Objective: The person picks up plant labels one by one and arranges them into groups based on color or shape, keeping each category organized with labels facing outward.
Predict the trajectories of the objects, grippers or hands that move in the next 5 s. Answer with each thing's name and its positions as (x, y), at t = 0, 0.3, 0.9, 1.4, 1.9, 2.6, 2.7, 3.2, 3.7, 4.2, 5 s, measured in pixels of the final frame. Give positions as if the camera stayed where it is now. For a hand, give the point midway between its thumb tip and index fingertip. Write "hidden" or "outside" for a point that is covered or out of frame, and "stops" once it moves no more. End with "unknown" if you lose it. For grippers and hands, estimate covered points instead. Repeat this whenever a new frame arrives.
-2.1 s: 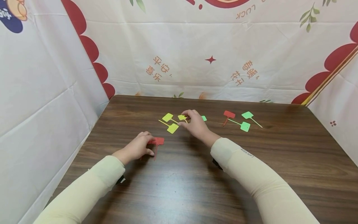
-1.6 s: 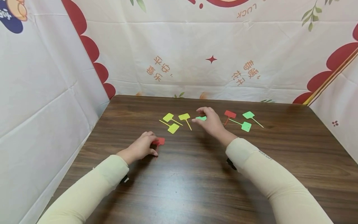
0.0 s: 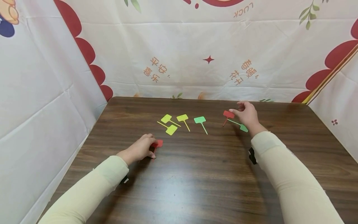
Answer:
right hand: (240, 107) (240, 108) (238, 113) (237, 114) (236, 117) (236, 115) (235, 115) (235, 113) (233, 112) (234, 111) (235, 110)

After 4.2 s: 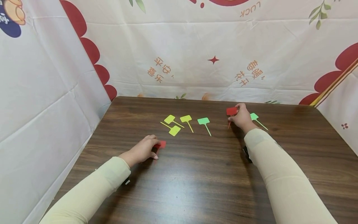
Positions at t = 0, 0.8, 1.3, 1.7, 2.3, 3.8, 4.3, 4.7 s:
red plant label: (232, 113) (233, 111) (231, 110) (228, 110) (228, 112) (198, 123) (188, 128) (183, 131)
right hand: (238, 113) (240, 112) (238, 110) (236, 110) (235, 112) (205, 124) (195, 129) (190, 132)

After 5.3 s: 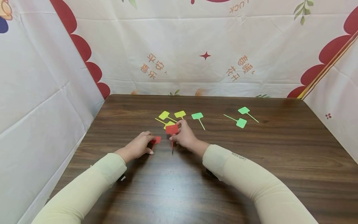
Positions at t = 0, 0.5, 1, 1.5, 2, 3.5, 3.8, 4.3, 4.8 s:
red plant label: (172, 131) (169, 134) (169, 136) (169, 137) (169, 137) (168, 140) stops
right hand: (178, 132) (176, 136) (176, 138) (176, 138) (177, 139) (176, 143) (176, 143) (174, 142) (173, 143)

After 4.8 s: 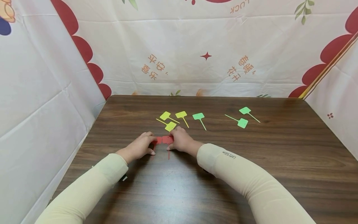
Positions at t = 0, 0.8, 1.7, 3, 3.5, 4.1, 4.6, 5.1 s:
left hand: (163, 148) (162, 148) (164, 146) (171, 145) (170, 145) (173, 147) stops
right hand: (174, 143) (173, 143) (175, 135) (177, 125) stops

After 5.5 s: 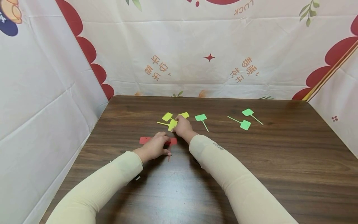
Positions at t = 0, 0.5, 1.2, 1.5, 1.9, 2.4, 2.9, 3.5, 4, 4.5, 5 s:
yellow plant label: (172, 125) (173, 123) (175, 119) (179, 116) (184, 115) (189, 118) (193, 125) (194, 134) (190, 139) (189, 139) (188, 137)
right hand: (180, 125) (179, 123) (181, 120) (185, 118) (191, 116) (196, 119) (201, 125) (202, 135) (198, 140) (196, 140) (195, 139)

